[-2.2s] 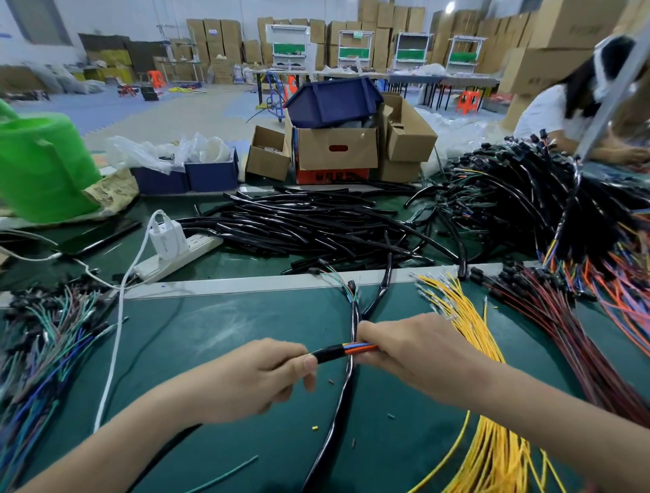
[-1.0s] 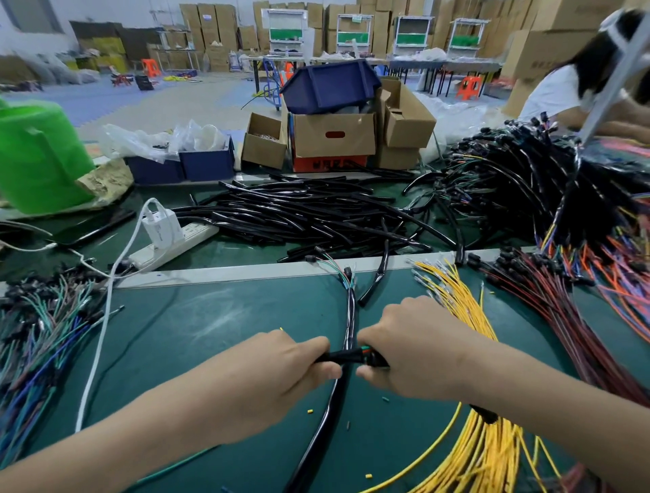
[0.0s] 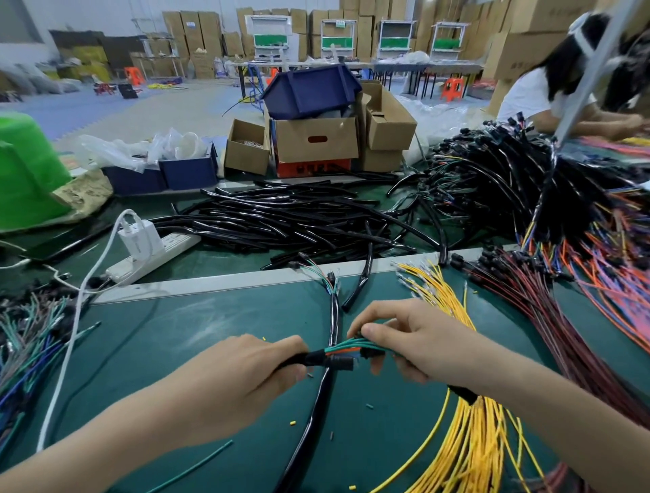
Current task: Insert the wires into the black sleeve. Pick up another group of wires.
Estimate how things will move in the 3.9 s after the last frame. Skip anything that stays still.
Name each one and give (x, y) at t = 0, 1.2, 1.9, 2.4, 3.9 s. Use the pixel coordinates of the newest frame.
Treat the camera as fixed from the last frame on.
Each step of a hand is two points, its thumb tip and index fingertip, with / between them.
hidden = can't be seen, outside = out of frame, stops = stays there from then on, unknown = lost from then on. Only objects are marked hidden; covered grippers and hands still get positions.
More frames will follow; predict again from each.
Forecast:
black sleeve with colored wires: (303, 359) (286, 359) (340, 408) (328, 394) (330, 403)
right hand: (359, 324)/(350, 340) (380, 352)/(377, 310) (408, 281)/(389, 298) (310, 301)/(343, 268) (325, 320)/(325, 280)

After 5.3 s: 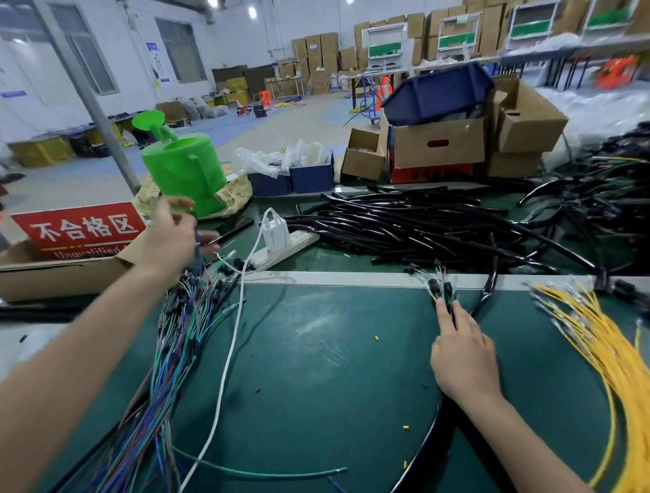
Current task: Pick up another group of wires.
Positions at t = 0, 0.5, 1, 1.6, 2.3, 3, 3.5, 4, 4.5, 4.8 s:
bunch of blue, green and brown wires: (191, 305) (330, 350) (430, 361) (452, 333) (445, 329) (428, 321) (426, 315) (432, 313) (445, 322) (439, 323)
yellow wire: hidden hidden hidden hidden hidden (538, 321) (439, 312) (473, 314) (475, 292) (474, 301)
left hand: (189, 213)/(193, 202) (401, 217)/(422, 192) (409, 405)/(438, 376) (441, 372)/(448, 393) (428, 371)/(441, 391) (428, 378)/(435, 384) (429, 360)/(427, 380) (427, 378)/(429, 385) (427, 384)/(443, 395) (420, 369)/(438, 389)
right hand: (442, 334)/(446, 293) (332, 347)/(321, 329) (457, 304)/(452, 318) (510, 276)/(516, 281) (584, 329)/(582, 319) (599, 132)/(584, 136) (528, 198)/(504, 205) (581, 201)/(551, 207) (559, 189)/(535, 190) (547, 230)/(536, 226)

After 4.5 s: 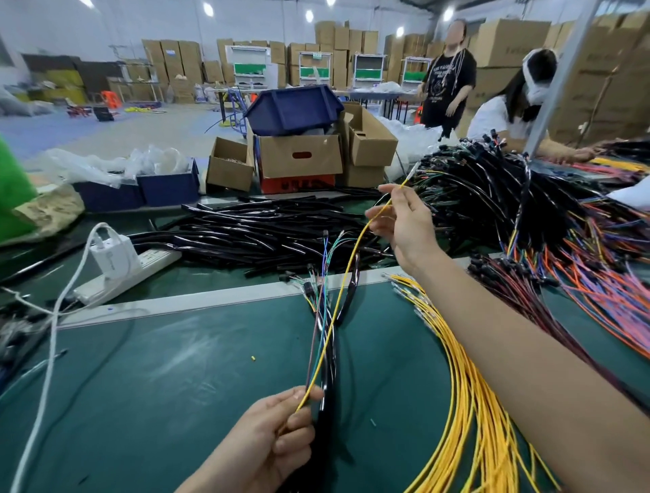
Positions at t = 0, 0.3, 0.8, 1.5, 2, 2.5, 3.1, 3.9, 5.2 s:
bunch of blue, green and brown wires: (318, 325) (312, 327) (309, 325) (308, 323) (306, 331) (305, 334) (314, 324) stops
yellow wire: (341, 290) (342, 299) (341, 322) (337, 321) (338, 319) (335, 326) (342, 317) (351, 314) (348, 320)
red and black wire with connector: hidden hidden hidden hidden (513, 223) (352, 220) (350, 296) (346, 308) (342, 312)
left hand: (306, 396)/(323, 403) (298, 382)/(317, 398) (304, 392)/(303, 397) (299, 389)/(314, 402) (303, 392)/(322, 395) (313, 402)/(320, 410) (305, 401)/(329, 401) (318, 396)/(349, 391) (313, 397)/(321, 398)
right hand: (395, 191)/(379, 192) (392, 228)/(384, 224) (464, 282)/(471, 281) (474, 290)/(473, 287) (507, 130)/(510, 108) (413, 143)/(411, 158) (378, 243)/(376, 252) (610, 322)/(613, 320) outside

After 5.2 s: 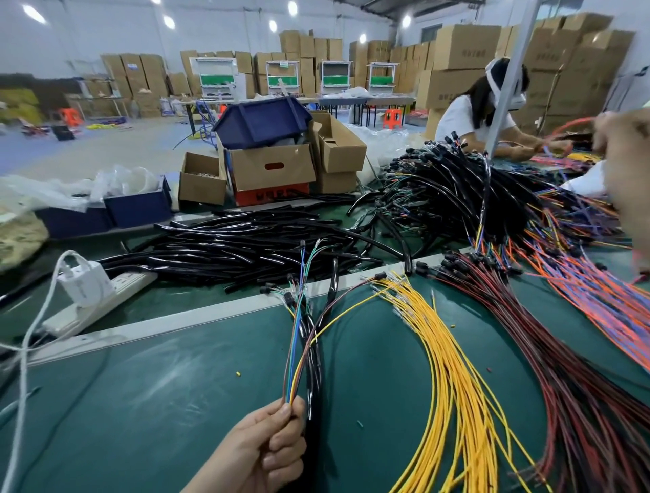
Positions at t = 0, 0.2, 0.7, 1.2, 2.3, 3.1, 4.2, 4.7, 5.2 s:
bunch of blue, green and brown wires: (295, 330) (279, 333) (260, 346) (240, 340) (282, 341) (325, 389) (299, 394) stops
yellow wire: (327, 327) (311, 317) (293, 311) (280, 313) (300, 304) (384, 366) (388, 373) (380, 368) (382, 368)
red and black wire with connector: (320, 320) (306, 313) (289, 303) (277, 304) (297, 296) (390, 357) (394, 372) stops
orange and blue wire with connector: (594, 127) (497, 157) (333, 354) (286, 397) (283, 299) (361, 338) (357, 347) (354, 350) (357, 345)
left hand: (298, 407)/(306, 406) (280, 393)/(288, 397) (262, 386)/(280, 379) (232, 382)/(231, 375) (288, 395)/(307, 391) (256, 383)/(264, 377) (271, 387)/(279, 374) (259, 389)/(269, 381) (256, 388)/(264, 379)
right hand: (612, 112)/(582, 147) (499, 161)/(482, 190) (310, 330)/(307, 344) (310, 401)/(299, 402) (277, 383)/(282, 386) (291, 389)/(279, 378) (300, 397)/(288, 387) (292, 408)/(289, 415) (290, 416)/(301, 417)

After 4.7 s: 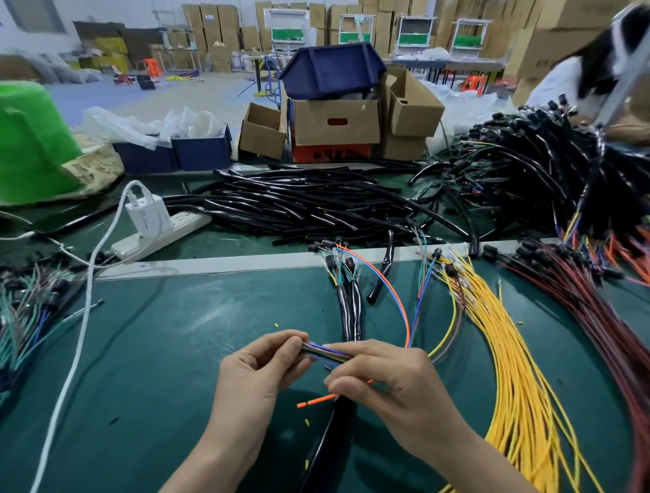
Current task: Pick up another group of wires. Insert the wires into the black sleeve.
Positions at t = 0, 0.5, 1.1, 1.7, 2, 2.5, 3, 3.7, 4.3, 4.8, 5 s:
bunch of blue, green and brown wires: (335, 356) (336, 353) (342, 360) (363, 374) (459, 324) (461, 321) (438, 319) (424, 330) (412, 329) (405, 332) (403, 333)
yellow wire: (435, 351) (436, 352) (444, 359) (452, 365) (482, 334) hidden hidden (490, 359) (488, 357) (488, 355) (490, 361)
red and black wire with connector: (447, 351) (446, 354) (459, 361) (468, 364) hidden hidden hidden (499, 361) (498, 354) (496, 356) (499, 362)
orange and blue wire with connector: (405, 325) (409, 320) (417, 325) (426, 327) (442, 329) (446, 327) (429, 289) (440, 304) (439, 305) (436, 304) (442, 304)
black sleeve: hidden hidden hidden hidden hidden (344, 206) (341, 277) (328, 322) (315, 318) (323, 330) (328, 335)
left hand: (296, 344)/(308, 338) (293, 342)/(302, 335) (312, 355)/(323, 351) (318, 369)/(329, 356) (361, 268)/(375, 256) (346, 213)/(343, 204) (336, 295)/(339, 280) (320, 360)/(330, 363) (334, 321)/(337, 305) (337, 321)/(365, 306) (358, 328)/(370, 315)
right hand: (330, 372)/(325, 377) (326, 378)/(337, 382) (340, 351)/(348, 353) (331, 377)/(330, 366) (427, 297)/(430, 291) (446, 285)/(449, 287) (410, 301)/(413, 301) (382, 321)/(380, 311) (380, 325)/(371, 312) (376, 332)/(367, 321) (364, 340)/(367, 335)

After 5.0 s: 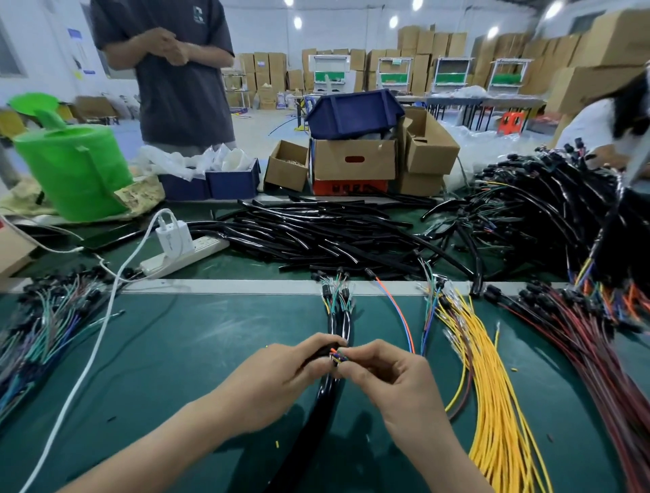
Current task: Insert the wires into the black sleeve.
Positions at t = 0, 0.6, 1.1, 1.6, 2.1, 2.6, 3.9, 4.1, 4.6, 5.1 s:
bunch of blue, green and brown wires: (371, 366) (382, 365) (382, 384) (386, 391) (385, 398) (392, 407) (422, 401) (392, 381) (318, 284) (302, 307)
yellow wire: (451, 403) (464, 398) (469, 412) (473, 412) (471, 412) (466, 421) (460, 415) (443, 382) (313, 282) hidden
red and black wire with connector: (460, 405) (471, 400) (478, 412) (480, 411) (479, 411) (477, 424) (467, 419) (445, 391) hidden hidden
orange and blue wire with connector: (410, 341) (409, 338) (416, 347) (418, 348) (424, 351) (430, 367) (423, 361) (407, 346) (323, 286) hidden
black sleeve: (305, 361) (305, 363) (304, 383) (311, 384) (311, 386) (311, 398) (302, 412) (286, 392) (190, 328) (210, 346)
left hand: (333, 357)/(348, 345) (336, 362)/(358, 348) (336, 395)/(354, 377) (341, 391)/(351, 382) (342, 391)/(353, 381) (351, 399)/(366, 390) (370, 406)/(369, 404) (343, 377)/(337, 383) (267, 285)/(251, 318) (283, 315)/(267, 342)
right hand: (334, 368)/(334, 364) (356, 357)/(351, 353) (347, 379)/(347, 385) (350, 384)/(353, 389) (354, 381)/(355, 387) (361, 382)/(358, 387) (364, 374)/(354, 376) (357, 350)/(363, 380) (328, 239)/(319, 278) (277, 268)/(292, 279)

